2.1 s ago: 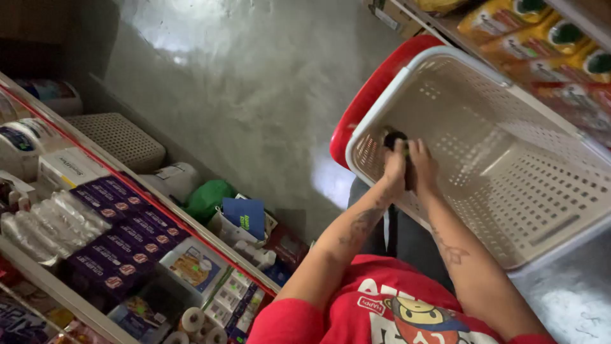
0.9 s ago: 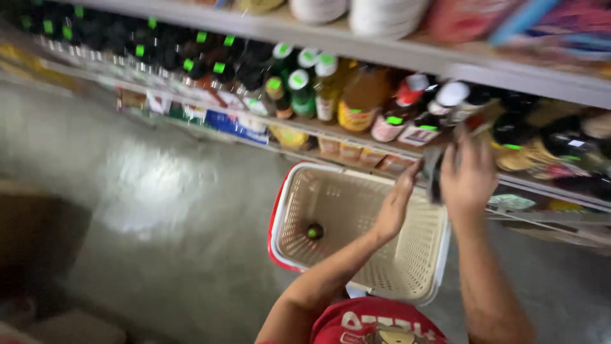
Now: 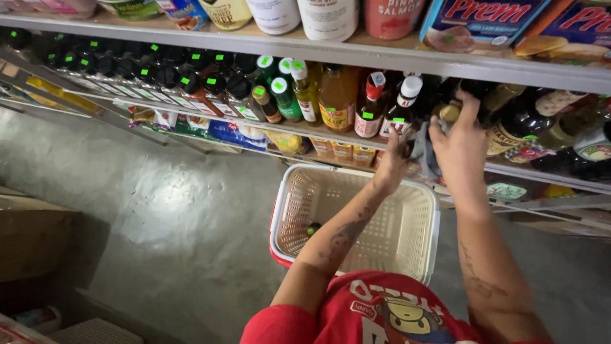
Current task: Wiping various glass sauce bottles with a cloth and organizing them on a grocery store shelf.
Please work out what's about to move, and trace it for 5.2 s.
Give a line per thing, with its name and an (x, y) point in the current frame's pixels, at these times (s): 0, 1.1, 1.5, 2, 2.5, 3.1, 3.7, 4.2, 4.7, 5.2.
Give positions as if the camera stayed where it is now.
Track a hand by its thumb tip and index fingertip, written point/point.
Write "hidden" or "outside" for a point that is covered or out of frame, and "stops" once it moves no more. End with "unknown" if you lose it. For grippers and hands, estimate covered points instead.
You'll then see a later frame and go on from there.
dark sauce bottle with gold neck and white label: (447, 113) (430, 162) (364, 200) (331, 216) (322, 222) (314, 211) stops
dark sauce bottle with gold neck and white label: hidden hidden hidden hidden hidden hidden hidden hidden (421, 114) (415, 152)
gray cloth: (426, 153) (416, 210) (376, 233) (352, 238) (342, 243) (377, 183) (425, 102) (420, 123) (414, 148) (409, 197)
left hand: (387, 124)/(414, 122) (387, 177)/(415, 184) (366, 223)/(383, 225) (338, 219)/(355, 222) (321, 229)/(337, 230) (359, 170)/(378, 163) (416, 65)/(432, 66) (409, 100)/(425, 100) (402, 130)/(414, 122) (410, 203)/(411, 164)
right hand: (434, 124)/(461, 97) (429, 195)/(442, 180) (383, 220)/(383, 198) (342, 222)/(338, 212) (330, 228)/(331, 224) (374, 178)/(381, 170) (427, 47)/(440, 46) (421, 98)/(442, 82) (418, 143)/(430, 133) (424, 187)/(436, 175)

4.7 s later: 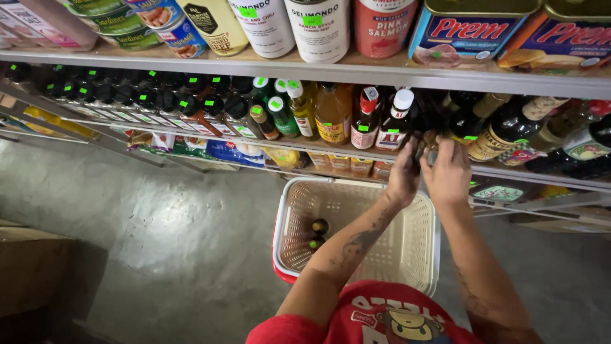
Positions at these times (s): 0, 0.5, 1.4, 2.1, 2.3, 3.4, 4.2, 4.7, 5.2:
dark sauce bottle with gold neck and white label: (427, 122) (423, 163) (389, 197) (413, 189) (427, 200) (441, 208) (421, 184) (423, 181) (427, 181)
gray cloth: (421, 158) (420, 210) (434, 209) (436, 174) (448, 193) (451, 160) (445, 204) (449, 204) (430, 247)
left hand: (408, 140)/(419, 130) (423, 218)/(420, 176) (385, 199)/(388, 181) (414, 186)/(410, 186) (429, 192)/(425, 189) (433, 183)/(448, 203) (423, 172)/(424, 173) (425, 172)/(419, 164) (426, 175)/(420, 167)
right hand: (425, 152)/(438, 141) (435, 199)/(447, 185) (465, 197)/(473, 185) (448, 187)/(450, 177) (452, 174)/(442, 171) (471, 131)/(456, 131) (433, 204)/(449, 171) (435, 218)/(458, 193) (447, 201)/(425, 179)

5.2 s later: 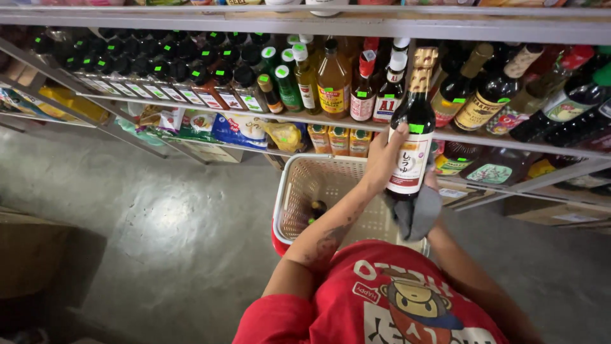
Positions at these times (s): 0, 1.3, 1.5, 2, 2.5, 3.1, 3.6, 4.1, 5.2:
dark sauce bottle with gold neck and white label: (411, 137) (399, 138) (398, 139) (400, 127) (404, 135) (407, 149) (411, 149) (410, 158) (443, 162)
gray cloth: (417, 212) (430, 138) (409, 161) (412, 189) (427, 186) (432, 139) (424, 182) (434, 175) (437, 207)
left hand: (409, 126)/(407, 129) (378, 109)/(407, 124) (379, 112)/(400, 127) (374, 112)/(370, 105) (404, 135)/(400, 129) (400, 127)/(395, 120) (411, 129)/(401, 122) (414, 130)/(411, 140) (437, 189)/(441, 136)
right hand: (433, 167)/(415, 149) (418, 162)/(415, 163) (382, 185)/(394, 162) (426, 150)/(414, 140) (443, 156)/(429, 146) (435, 136)/(430, 130) (434, 129)/(431, 132) (449, 131)/(437, 133) (429, 176)/(434, 155)

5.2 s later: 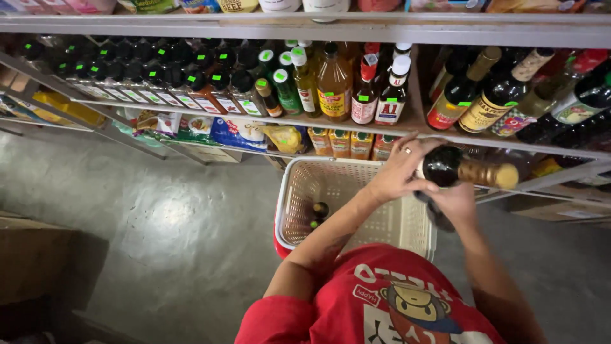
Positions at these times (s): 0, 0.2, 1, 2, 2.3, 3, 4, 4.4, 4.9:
dark sauce bottle with gold neck and white label: (442, 166) (443, 155) (417, 121) (424, 98) (422, 99) (423, 78) hidden hidden hidden
gray cloth: (436, 210) (432, 192) (408, 173) (406, 176) (406, 184) (416, 170) (394, 209) (353, 237) (363, 227)
left hand: (435, 195)/(439, 141) (430, 186)/(433, 131) (413, 141)/(401, 120) (415, 142)/(408, 119) (421, 136)/(411, 126) (435, 103)/(418, 103) (342, 169)/(346, 171) (327, 216)/(324, 227) (336, 233)/(323, 211)
right hand: (428, 179)/(433, 158) (422, 163)/(446, 132) (399, 144)/(430, 123) (407, 139)/(428, 118) (412, 145)/(419, 125) (401, 136)/(411, 117) (378, 188)/(384, 187) (335, 217)/(332, 210) (342, 220)/(342, 210)

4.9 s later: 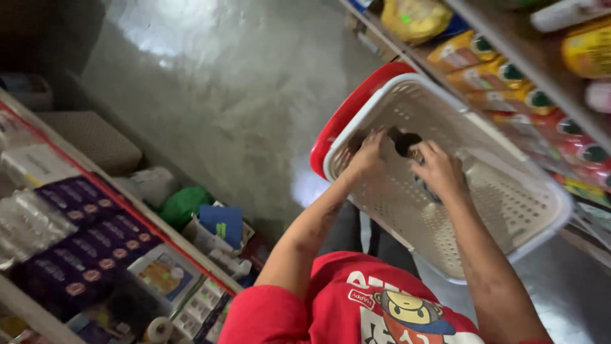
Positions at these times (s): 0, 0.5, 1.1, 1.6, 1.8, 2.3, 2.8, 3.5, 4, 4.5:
dark sauce bottle with gold neck and white label: (406, 143) (486, 198) outside (607, 216) outside outside outside outside outside outside
gray cloth: (432, 183) (605, 205) (608, 226) (592, 169) outside outside (575, 232) outside (537, 218) outside
left hand: (386, 162)/(385, 129) (468, 178)/(461, 137) (597, 176)/(579, 170) outside outside outside outside outside outside outside/(609, 135)
right hand: (410, 162)/(417, 150) outside outside outside outside (597, 230)/outside (574, 233)/(606, 219) outside outside outside

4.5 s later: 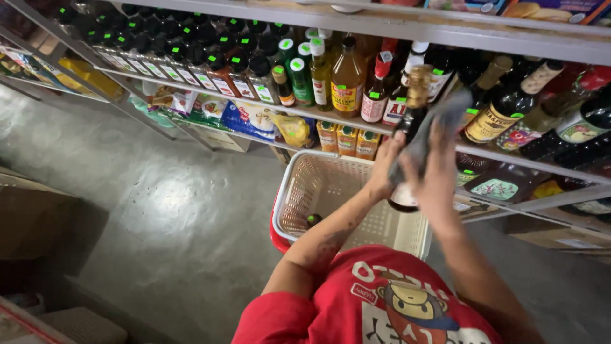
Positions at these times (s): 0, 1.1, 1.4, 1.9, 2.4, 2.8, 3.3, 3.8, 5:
dark sauce bottle with gold neck and white label: (409, 143) (418, 128) (408, 143) (447, 160) (427, 129) (425, 123) (431, 119) (435, 105) (434, 94)
gray cloth: (428, 136) (430, 121) (455, 139) (434, 189) (419, 166) (417, 157) (420, 158) (422, 145) (414, 165)
left hand: (406, 135)/(403, 137) (396, 124)/(401, 117) (418, 156)/(401, 123) (446, 186)/(445, 136) (424, 151)/(420, 113) (432, 140)/(416, 111) (424, 131)/(417, 102) (428, 136)/(424, 99) (443, 118)/(425, 116)
right hand: (401, 153)/(431, 120) (433, 134)/(443, 111) (449, 154)/(454, 125) (421, 167)/(454, 141) (419, 138)/(444, 120) (426, 140)/(445, 124) (420, 137)/(448, 129) (424, 134)/(446, 112) (416, 154)/(423, 135)

